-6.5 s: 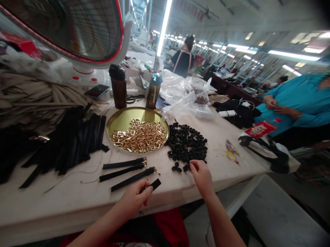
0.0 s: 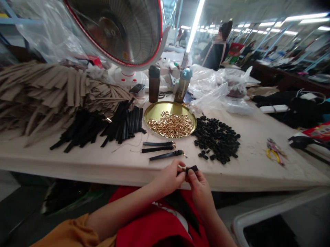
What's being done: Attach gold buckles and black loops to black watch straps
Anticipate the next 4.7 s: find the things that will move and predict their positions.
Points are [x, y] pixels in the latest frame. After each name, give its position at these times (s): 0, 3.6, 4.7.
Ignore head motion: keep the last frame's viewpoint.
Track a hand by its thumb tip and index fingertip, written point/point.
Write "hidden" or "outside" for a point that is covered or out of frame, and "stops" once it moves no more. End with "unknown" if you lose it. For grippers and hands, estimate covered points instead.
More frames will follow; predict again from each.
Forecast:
black watch strap: [191, 172] [184, 188] [185, 204]
left hand: [184, 175]/[184, 169] [183, 191]/[182, 191] [179, 192]/[181, 194]
right hand: [190, 172]/[186, 170] [187, 184]/[190, 186] [184, 193]/[182, 196]

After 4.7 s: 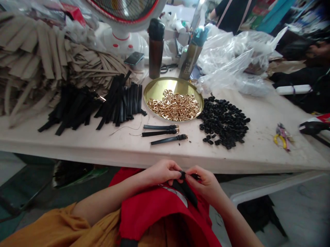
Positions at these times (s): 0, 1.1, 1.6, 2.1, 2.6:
black watch strap: [187, 187] [190, 193] [191, 192] [190, 198] [184, 186]
left hand: [182, 176]/[184, 177] [187, 182]/[188, 185] [189, 182]/[189, 184] [185, 188]/[187, 189] [181, 183]/[183, 177]
right hand: [187, 177]/[185, 179] [190, 183]/[190, 186] [191, 182]/[192, 184] [190, 190]/[191, 194] [188, 177]/[189, 180]

